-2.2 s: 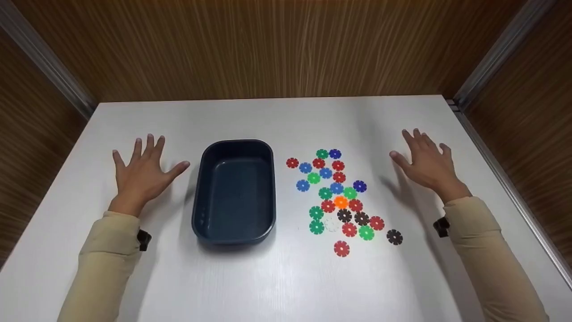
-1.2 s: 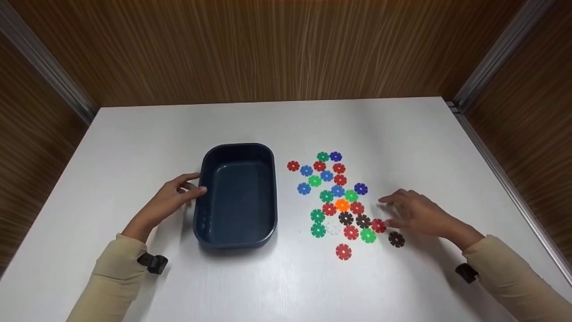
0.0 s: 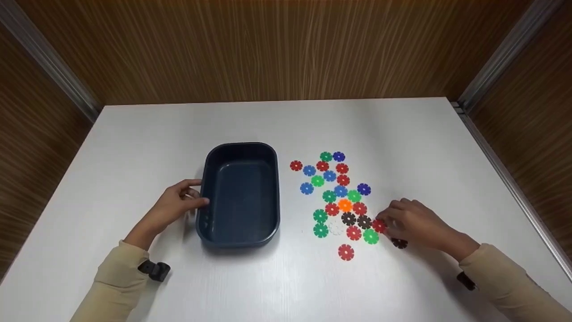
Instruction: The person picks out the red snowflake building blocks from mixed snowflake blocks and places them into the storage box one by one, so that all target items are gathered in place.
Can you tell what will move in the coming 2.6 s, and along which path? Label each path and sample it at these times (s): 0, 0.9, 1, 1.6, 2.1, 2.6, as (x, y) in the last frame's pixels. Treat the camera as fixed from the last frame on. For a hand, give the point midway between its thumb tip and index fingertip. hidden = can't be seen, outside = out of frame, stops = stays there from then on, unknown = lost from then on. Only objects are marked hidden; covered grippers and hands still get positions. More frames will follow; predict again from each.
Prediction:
red snowflake block: (380, 225) (375, 211) (370, 205) (314, 200) (276, 204) (258, 235)
right hand: (385, 225) (384, 210) (378, 205) (320, 201) (284, 203) (283, 199)

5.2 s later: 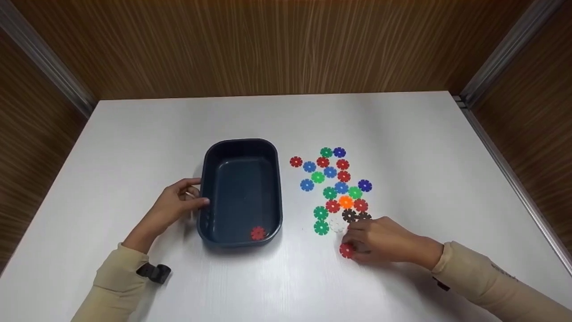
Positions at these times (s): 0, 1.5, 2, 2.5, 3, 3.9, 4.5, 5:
red snowflake block: (347, 250) (259, 202) (263, 218) stops
right hand: (352, 246) (267, 202) (271, 198) (311, 200) (348, 218) (359, 234) stops

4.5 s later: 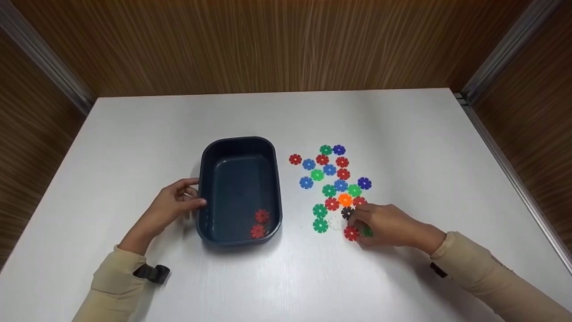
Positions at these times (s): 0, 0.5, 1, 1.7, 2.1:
red snowflake block: (351, 233) (351, 233) (351, 233) (333, 205) (305, 199)
right hand: (359, 234) (357, 233) (357, 234) (339, 208) (311, 200)

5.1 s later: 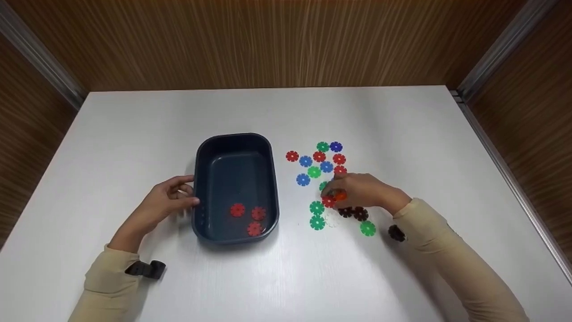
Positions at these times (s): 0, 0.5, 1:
red snowflake block: (328, 201) (328, 201) (318, 192)
right hand: (333, 202) (333, 203) (323, 193)

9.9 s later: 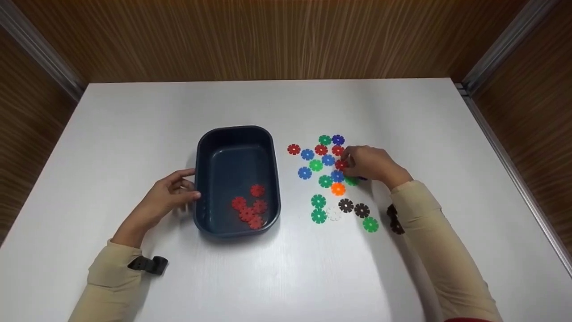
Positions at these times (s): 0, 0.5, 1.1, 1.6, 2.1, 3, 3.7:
red snowflake block: (341, 165) (353, 187) (353, 187) (353, 187) (355, 186) (287, 175) (248, 186)
right hand: (348, 167) (354, 165) (360, 185) (358, 188) (360, 187) (294, 176) (267, 177)

